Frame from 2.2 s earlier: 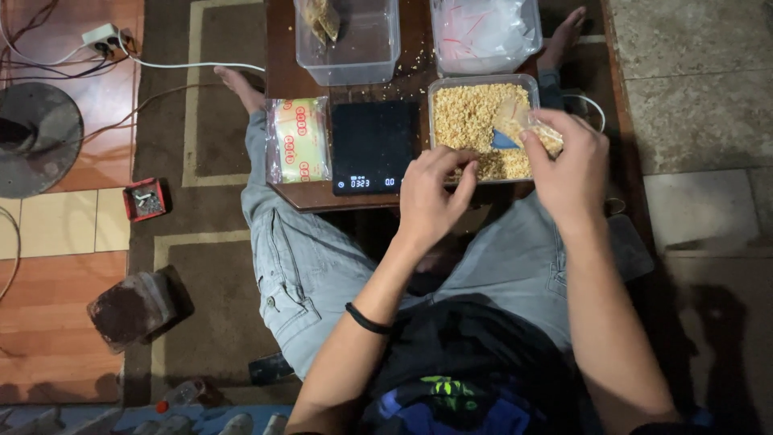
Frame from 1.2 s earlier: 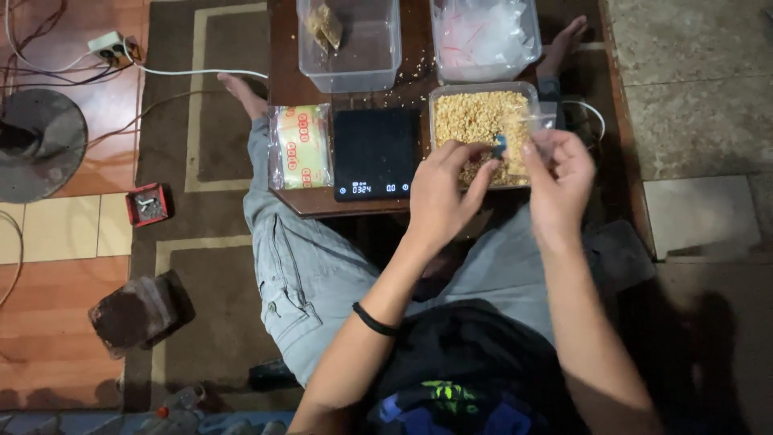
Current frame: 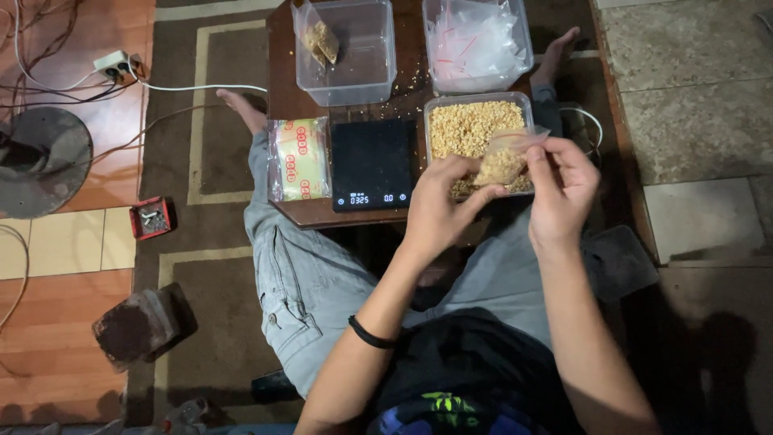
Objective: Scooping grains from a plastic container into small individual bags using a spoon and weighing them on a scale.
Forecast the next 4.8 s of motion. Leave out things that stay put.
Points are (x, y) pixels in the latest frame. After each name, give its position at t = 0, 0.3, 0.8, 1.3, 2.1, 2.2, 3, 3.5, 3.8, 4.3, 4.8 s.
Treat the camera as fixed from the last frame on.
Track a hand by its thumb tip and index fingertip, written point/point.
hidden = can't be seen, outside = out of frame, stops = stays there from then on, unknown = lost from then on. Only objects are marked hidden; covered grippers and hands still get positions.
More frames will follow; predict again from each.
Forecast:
small clear zip bag of grains: (505, 161) (500, 154) (499, 160) (518, 133) (534, 132) (532, 131) (498, 140) (492, 153) (480, 164) (471, 172) (323, 38)
left hand: (505, 194)/(484, 170) (505, 191)/(483, 177) (500, 187)/(484, 169) (468, 170)/(461, 156) (460, 173)/(458, 163) (460, 171)/(460, 161) (486, 169)/(476, 156) (488, 171)/(479, 154) (484, 168)/(477, 157) (472, 160)/(469, 159) (335, 43)/(331, 51)
right hand: (532, 150)/(534, 148) (507, 158)/(518, 146) (504, 158)/(509, 153) (515, 139)/(517, 125) (527, 136)/(530, 129) (524, 136)/(528, 122) (505, 148)/(505, 141) (510, 134)/(508, 137) (495, 142)/(497, 146) (473, 149)/(479, 146) (554, 164)/(549, 156)

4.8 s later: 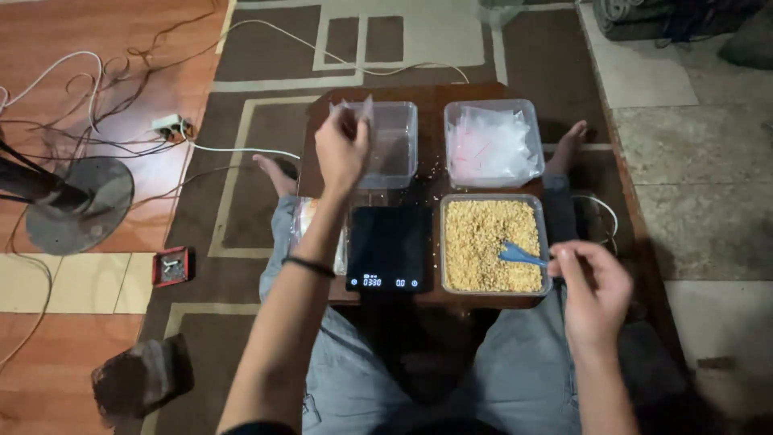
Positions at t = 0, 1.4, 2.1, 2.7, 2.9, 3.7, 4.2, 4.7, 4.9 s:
small clear zip bag: hidden hidden hidden (507, 85) (485, 104) (465, 297) (472, 294) (464, 310) (460, 314)
left hand: (362, 122)/(358, 128) (340, 110)/(329, 82) (348, 112)/(343, 70) (404, 188)/(359, 141) (439, 248)/(407, 202) (457, 316)/(455, 314) (489, 333)/(476, 326) (456, 329)/(458, 308) (442, 321)/(442, 311)
right hand: (565, 256)/(561, 248) (402, 195)/(392, 171) (423, 140)/(425, 118) (524, 76)/(509, 65) (495, 99)/(487, 92) (476, 271)/(465, 286) (492, 274)/(477, 269) (460, 300)/(457, 290) (452, 312)/(449, 287)

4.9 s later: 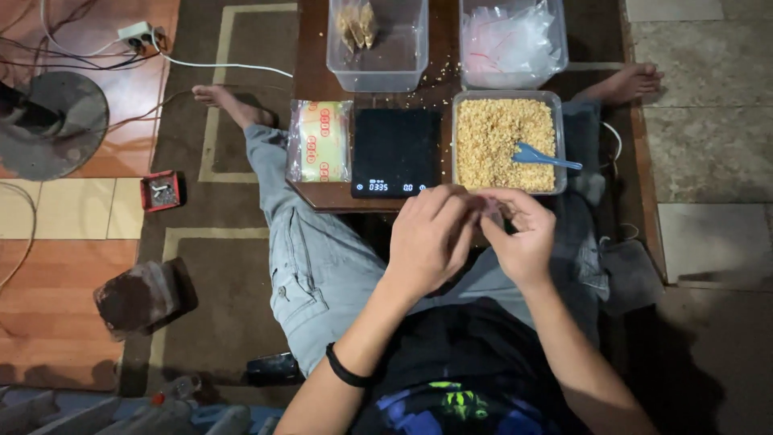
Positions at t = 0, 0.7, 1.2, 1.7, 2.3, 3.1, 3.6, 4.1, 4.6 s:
small clear zip bag: (490, 214) (477, 214) (478, 216) (486, 202) (490, 218) (474, 222) (470, 217) stops
blue plastic spoon: (543, 158) (543, 158) (543, 158) (543, 158) (543, 158) (543, 158) (549, 158) (534, 140) (534, 154)
left hand: (478, 215)/(477, 206) (479, 224)/(474, 226) (491, 229)/(486, 179) (475, 222)/(465, 200) (453, 205)/(455, 183) (503, 243)/(492, 194) (477, 224)/(484, 205) (470, 208)/(489, 203) (490, 222)/(491, 212)
right hand: (478, 219)/(476, 193) (484, 218)/(477, 202) (493, 216)/(499, 200) (523, 194)/(519, 204) (520, 221)/(526, 226) (501, 227)/(497, 233) (561, 170)/(574, 162) (539, 141)/(536, 133) (537, 156)/(530, 150)

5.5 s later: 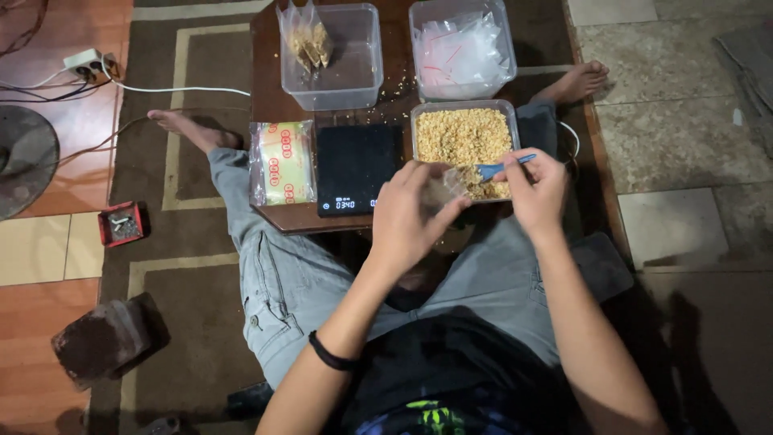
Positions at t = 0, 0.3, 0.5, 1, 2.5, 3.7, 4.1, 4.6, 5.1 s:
small clear zip bag: (446, 187) (456, 175) (465, 172) (462, 168) stops
blue plastic spoon: (502, 166) (535, 146) (523, 146) (505, 170) (511, 169) (522, 153) (498, 156) (503, 177) (499, 176)
left hand: (469, 204)/(446, 176) (472, 190)/(456, 161) (484, 185)/(464, 150) (479, 182)/(461, 152) (475, 182)/(458, 156) stops
right hand: (508, 164)/(501, 166) (544, 142)/(531, 142) (530, 142)/(518, 142) (510, 167)/(506, 168) (517, 165)/(509, 165) (529, 150)/(520, 151) (512, 151)/(501, 148) (507, 174)/(501, 176) (501, 172)/(496, 172)

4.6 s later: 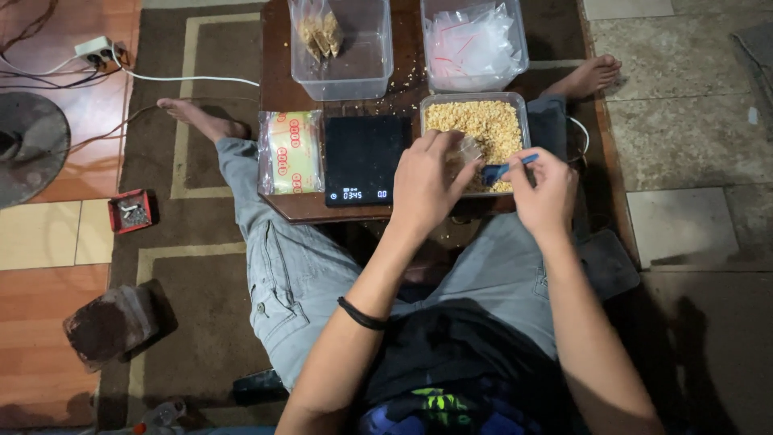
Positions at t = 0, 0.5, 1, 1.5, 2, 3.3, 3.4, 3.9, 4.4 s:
small clear zip bag: (463, 156) (461, 158) (467, 159) (465, 149) (451, 144) (465, 147) (463, 147) (467, 156) (469, 152)
blue plastic spoon: (507, 167) (503, 165) (539, 140) (544, 151) (530, 160) (526, 150) (517, 155) (536, 144) (533, 136)
left hand: (478, 166)/(461, 139) (477, 169)/(459, 140) (480, 173)/(467, 141) (480, 161)/(465, 131) (470, 144)/(452, 117) (483, 153)/(466, 122) (481, 156)/(466, 125) (481, 168)/(467, 140) (479, 166)/(467, 134)
right hand: (512, 164)/(506, 165) (506, 162)/(501, 161) (553, 136)/(542, 135) (557, 143)/(551, 148) (537, 156)/(533, 161) (538, 145)/(530, 149) (527, 150)/(520, 152) (548, 140)/(536, 141) (548, 134)/(538, 132)

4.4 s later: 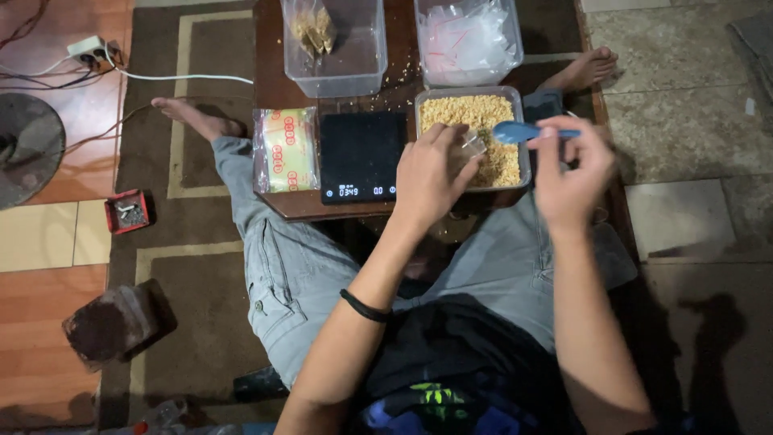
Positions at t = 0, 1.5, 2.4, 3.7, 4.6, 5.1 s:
blue plastic spoon: (531, 132) (531, 156) (528, 139) (508, 142) (526, 138) (529, 125)
right hand: (547, 130)/(536, 127) (542, 150)/(535, 153) (536, 135)/(524, 133) (520, 138)/(511, 136) (535, 136)/(524, 135) (544, 121)/(531, 121)

